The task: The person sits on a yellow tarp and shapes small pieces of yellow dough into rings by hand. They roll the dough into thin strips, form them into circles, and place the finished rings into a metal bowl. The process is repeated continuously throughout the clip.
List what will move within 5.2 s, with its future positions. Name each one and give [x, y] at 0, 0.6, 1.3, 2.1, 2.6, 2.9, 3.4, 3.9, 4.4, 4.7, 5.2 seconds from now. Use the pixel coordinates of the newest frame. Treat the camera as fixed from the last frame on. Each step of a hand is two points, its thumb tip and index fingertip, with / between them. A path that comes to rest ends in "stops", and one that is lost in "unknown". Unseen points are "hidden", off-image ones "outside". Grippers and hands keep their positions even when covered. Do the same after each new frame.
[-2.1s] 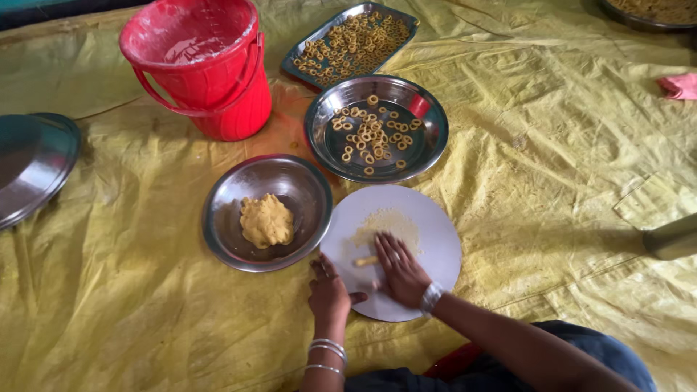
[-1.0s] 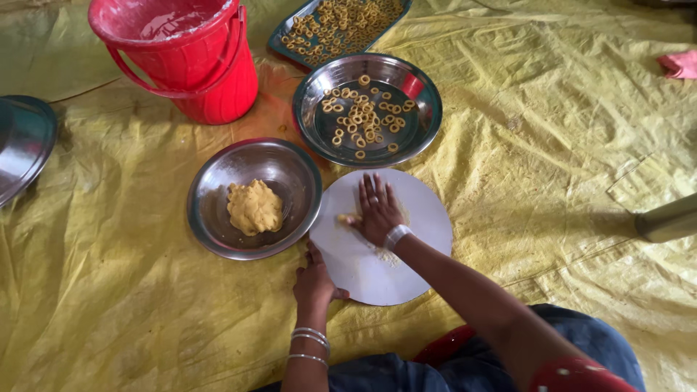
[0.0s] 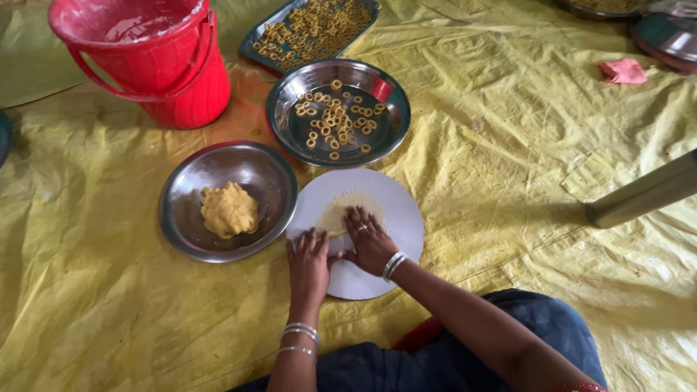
thick yellow dough roll: [335, 233] [336, 231] [332, 232] [349, 240] [332, 236] stops
left hand: [334, 255]/[325, 231] [319, 243]/[319, 234] [331, 247]/[332, 234] [331, 246]/[328, 243] [318, 247]/[315, 236] [324, 247]/[323, 236] [328, 248]/[312, 228] stops
right hand: [338, 256]/[349, 216] [344, 249]/[359, 205] [350, 241]/[360, 193] [374, 235]/[377, 232] [387, 209]/[393, 181] [362, 241]/[371, 195] [371, 236]/[386, 194] [376, 237]/[386, 198] [372, 248]/[383, 208] [368, 256]/[377, 215] [365, 224]/[380, 187]

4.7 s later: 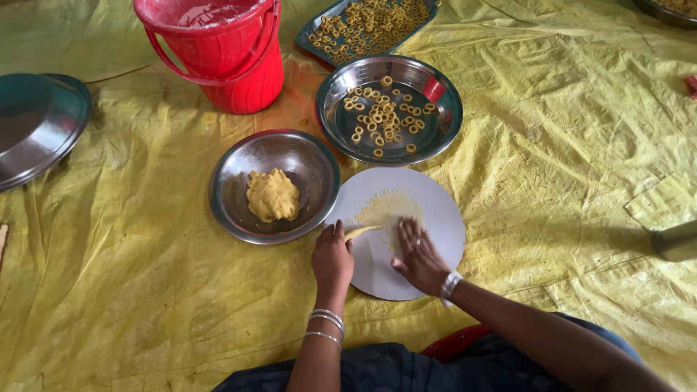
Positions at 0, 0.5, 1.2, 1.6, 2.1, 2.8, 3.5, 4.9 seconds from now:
thick yellow dough roll: [358, 232] [356, 233] [357, 233] [357, 231] [355, 227] [360, 231] [362, 229] [348, 219]
yellow dough strip / ring: hidden hidden [415, 219] hidden hidden [388, 242] hidden [401, 217]
right hand: [392, 256]/[406, 216] [392, 223]/[411, 187] [403, 194]/[426, 163] [387, 247]/[401, 208] [404, 245]/[418, 209] [383, 286]/[397, 245] [392, 249]/[405, 208] [397, 227]/[414, 188]

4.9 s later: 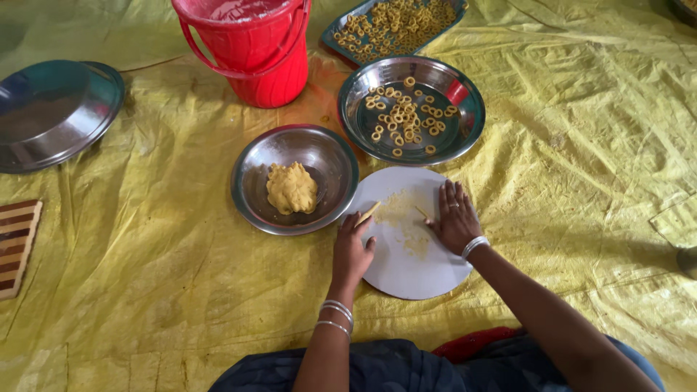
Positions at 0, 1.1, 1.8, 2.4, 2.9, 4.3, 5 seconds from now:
yellow dough strip / ring: [421, 212] hidden [416, 217] [408, 237] [413, 241] [413, 255] [413, 258]
left hand: [373, 239]/[368, 215] [362, 229]/[364, 206] [366, 228]/[372, 215] [403, 240]/[410, 243] [404, 237]/[402, 231] [412, 250]/[395, 226] [409, 253]/[397, 231]
right hand: [418, 223]/[437, 184] [380, 257]/[390, 217] [411, 221]/[414, 212] [411, 232]/[414, 223] [422, 240]/[417, 232] [421, 247]/[416, 241] [429, 236]/[424, 235]

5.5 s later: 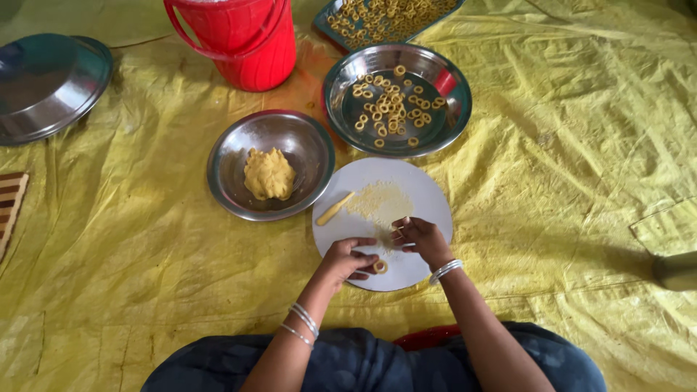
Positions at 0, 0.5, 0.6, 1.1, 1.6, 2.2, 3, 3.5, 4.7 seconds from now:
thick yellow dough roll: [334, 209] [334, 209] [334, 209] [334, 209] [341, 201] [374, 223] [349, 214] [340, 199] [367, 227]
yellow dough strip / ring: [380, 267] [385, 123] [379, 114] [390, 127] hidden hidden hidden hidden hidden
left hand: [377, 257]/[375, 243] [378, 131]/[375, 114] [374, 118]/[372, 102] [376, 131]/[375, 122] [331, 212]/[331, 208] [356, 234]/[360, 223] [403, 246]/[380, 207] [397, 205]/[383, 176] [343, 231]/[354, 222]
right hand: [405, 220]/[396, 226] [408, 210]/[393, 223] [409, 209]/[392, 222] [401, 215]/[388, 226] [399, 229]/[391, 220] [428, 207]/[425, 195] [426, 210]/[425, 195] [425, 215]/[422, 199] [384, 232]/[386, 224]

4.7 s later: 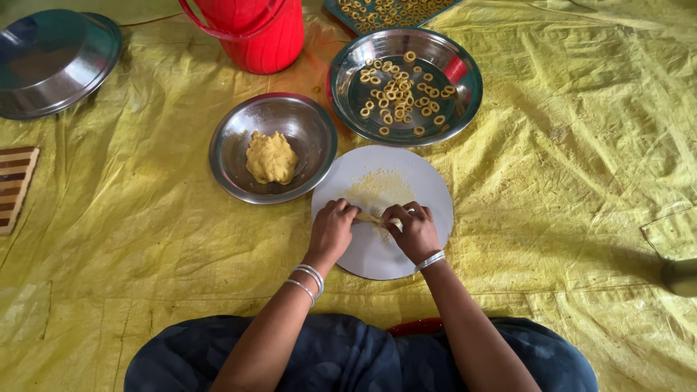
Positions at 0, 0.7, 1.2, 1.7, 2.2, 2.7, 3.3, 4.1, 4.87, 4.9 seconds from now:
thick yellow dough roll: [368, 218] [336, 206] stops
left hand: [343, 220]/[355, 212] [407, 230]/[402, 196] [442, 191]/[431, 153] [419, 224]/[408, 183] [415, 201]/[406, 175] [386, 214]/[388, 216] [410, 208]/[389, 173] [419, 228]/[405, 187] [425, 218]/[412, 176] [427, 205]/[413, 164]
right hand: [385, 223]/[387, 216] [420, 203]/[419, 191] [462, 192]/[476, 181] [454, 196]/[479, 186] [457, 198]/[477, 189] [457, 201]/[477, 191] [457, 201]/[475, 193] [454, 205]/[474, 198] stops

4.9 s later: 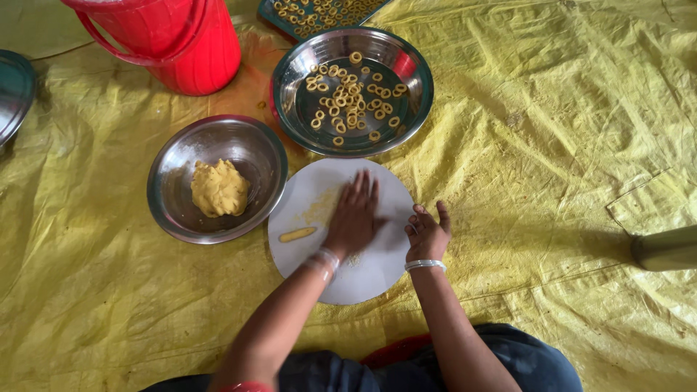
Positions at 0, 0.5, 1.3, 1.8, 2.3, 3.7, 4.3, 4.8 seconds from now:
thick yellow dough roll: [297, 234] [297, 234] [297, 234] [297, 234] [284, 238] [282, 227] [285, 219] [288, 215]
thin yellow dough strip: hidden [369, 244] [354, 232] [345, 224] [350, 229] hidden hidden hidden
left hand: [392, 218]/[373, 177] [392, 303]/[376, 251] [392, 263]/[376, 212] [295, 253]/[288, 222] [271, 251]/[274, 239] [278, 249]/[281, 236] [282, 249]/[278, 223] [282, 247]/[282, 223]
right hand: [420, 214]/[439, 203] [420, 215]/[438, 203] [416, 213]/[434, 204] [365, 221]/[379, 191] [313, 281]/[338, 233] [307, 243]/[332, 202] [322, 222]/[338, 178] [314, 222]/[342, 183]

